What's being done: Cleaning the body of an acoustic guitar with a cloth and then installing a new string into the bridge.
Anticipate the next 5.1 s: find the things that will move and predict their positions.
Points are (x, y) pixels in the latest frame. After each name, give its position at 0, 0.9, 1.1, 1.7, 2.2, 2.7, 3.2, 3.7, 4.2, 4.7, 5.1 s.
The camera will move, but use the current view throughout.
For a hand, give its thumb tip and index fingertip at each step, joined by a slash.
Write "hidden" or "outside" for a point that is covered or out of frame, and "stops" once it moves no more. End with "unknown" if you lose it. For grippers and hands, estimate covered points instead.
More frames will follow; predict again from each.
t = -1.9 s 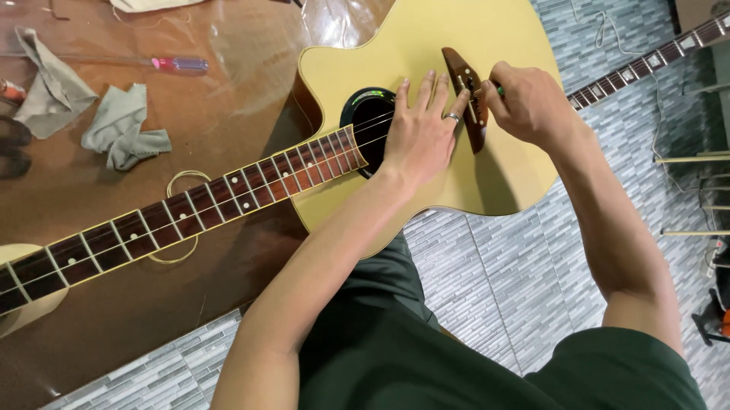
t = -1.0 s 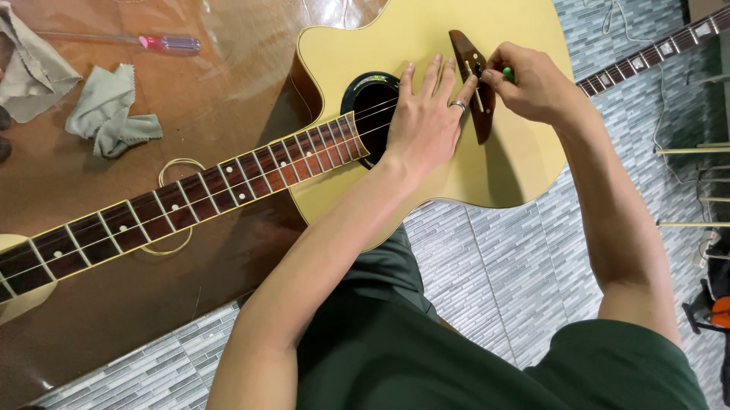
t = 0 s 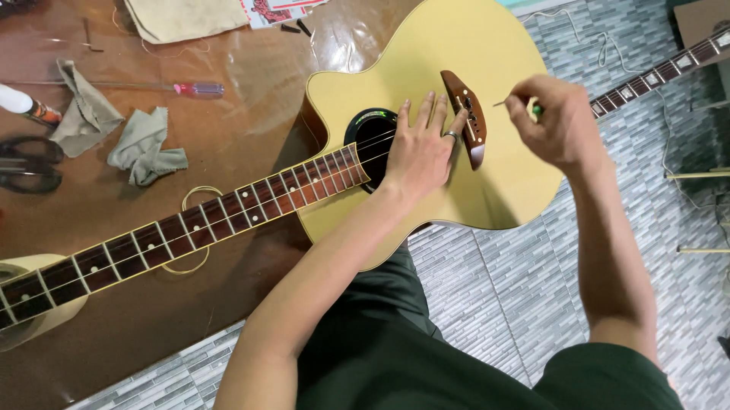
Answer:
small green-handled screwdriver: (527, 106) (498, 123) (501, 120) (490, 124) (364, 17) outside (510, 119) (500, 117) (502, 115) (499, 122) (499, 103)
brass bridge pin: hidden (477, 124) (478, 123) (471, 123) (383, 94) (299, 67) stops
left hand: (452, 147)/(466, 112) (445, 150)/(461, 115) (446, 148)/(461, 114) (449, 148)/(461, 110) (448, 146)/(452, 117) (442, 148)/(459, 114) (451, 149)/(473, 119) stops
right hand: (509, 104)/(509, 102) (487, 124)/(486, 127) (489, 117)/(484, 119) (476, 126)/(481, 126) (357, 28)/(351, 28) outside/(386, 16) (508, 108)/(507, 116) (492, 108)/(496, 122) (497, 107)/(492, 119) (491, 114)/(488, 124) (488, 95)/(486, 111)

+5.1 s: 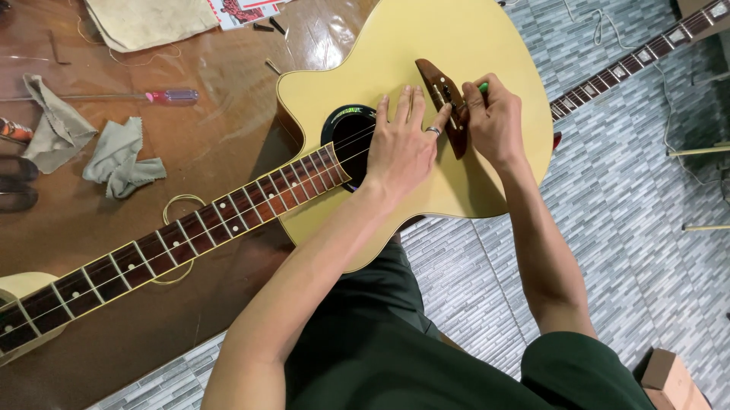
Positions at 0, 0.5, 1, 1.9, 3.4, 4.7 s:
small green-handled screwdriver: (478, 91) (483, 107) (465, 109) (483, 111) (464, 93) (462, 106)
right hand: (467, 83)/(466, 101) (476, 100)/(472, 111) (458, 104)/(459, 111) (475, 103)/(472, 115) (456, 89)/(464, 105) (455, 102)/(456, 109)

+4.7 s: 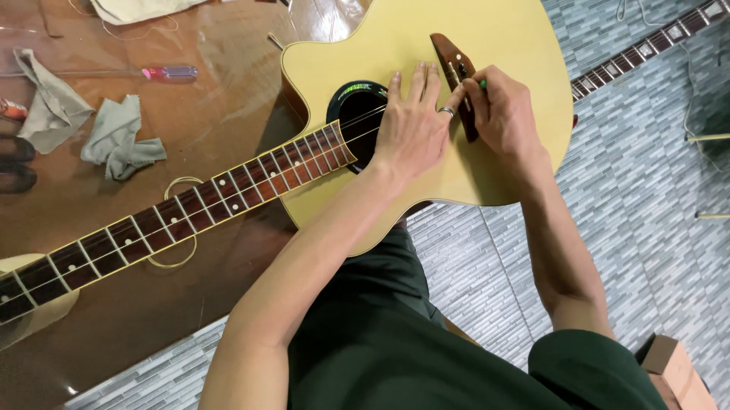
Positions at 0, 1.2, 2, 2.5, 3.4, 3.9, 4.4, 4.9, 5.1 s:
small green-handled screwdriver: (478, 85) (496, 84) (505, 82) (497, 87) (495, 86) (488, 76) (496, 68) (501, 79) (485, 77)
right hand: (470, 80)/(471, 88) (487, 80)/(482, 92) (502, 75)/(497, 82) (490, 79)/(497, 97) (494, 76)/(508, 100) (477, 71)/(502, 92) (490, 57)/(506, 84) (500, 64)/(513, 92) (478, 72)/(495, 96)

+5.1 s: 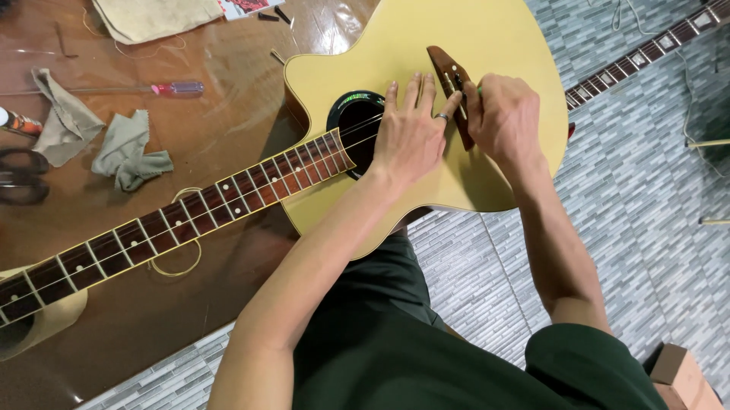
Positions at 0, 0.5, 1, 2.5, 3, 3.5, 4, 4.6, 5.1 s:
small green-handled screwdriver: (478, 88) (488, 78) (494, 89) (475, 83) outside (281, 41) stops
left hand: (443, 132)/(461, 91) (444, 127)/(462, 92) (443, 125)/(462, 93) (442, 127)/(463, 94) (443, 130)/(463, 98) (436, 138)/(440, 133) (443, 122)/(446, 123) (449, 125)/(443, 122) (455, 122)/(448, 114)
right hand: (470, 84)/(488, 106) (478, 71)/(492, 91) (495, 75)/(503, 98) (470, 80)/(493, 101) outside (287, 50)/(287, 29) (267, 52)/(254, 37) (255, 39)/(252, 28) (258, 39)/(259, 30)

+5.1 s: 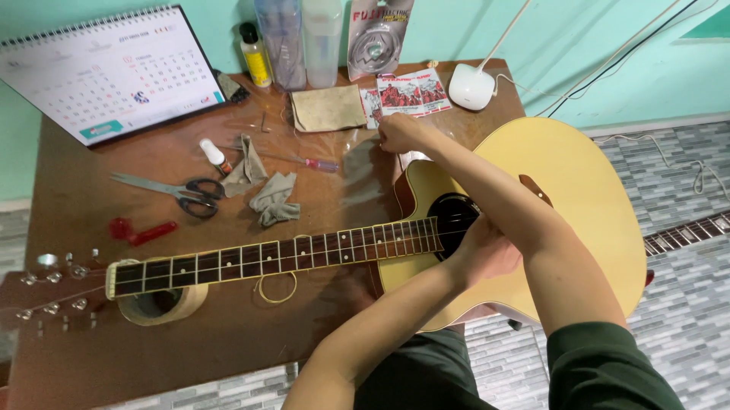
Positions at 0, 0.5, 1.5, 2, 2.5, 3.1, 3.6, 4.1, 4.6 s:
left hand: (536, 239)/(531, 231) (517, 246)/(544, 219) (528, 243)/(544, 221) (527, 242)/(542, 220) (526, 242)/(542, 219) (522, 246)/(542, 217) (525, 245)/(542, 216) (521, 234)/(528, 218) (442, 279)/(442, 267)
right hand: (383, 148)/(386, 143) (552, 179)/(555, 167) (562, 226)/(570, 214) (567, 228)/(564, 219) (555, 224)/(559, 220) (575, 220)/(574, 222) (553, 225)/(556, 220) (572, 221)/(570, 219) (366, 174)/(377, 177)

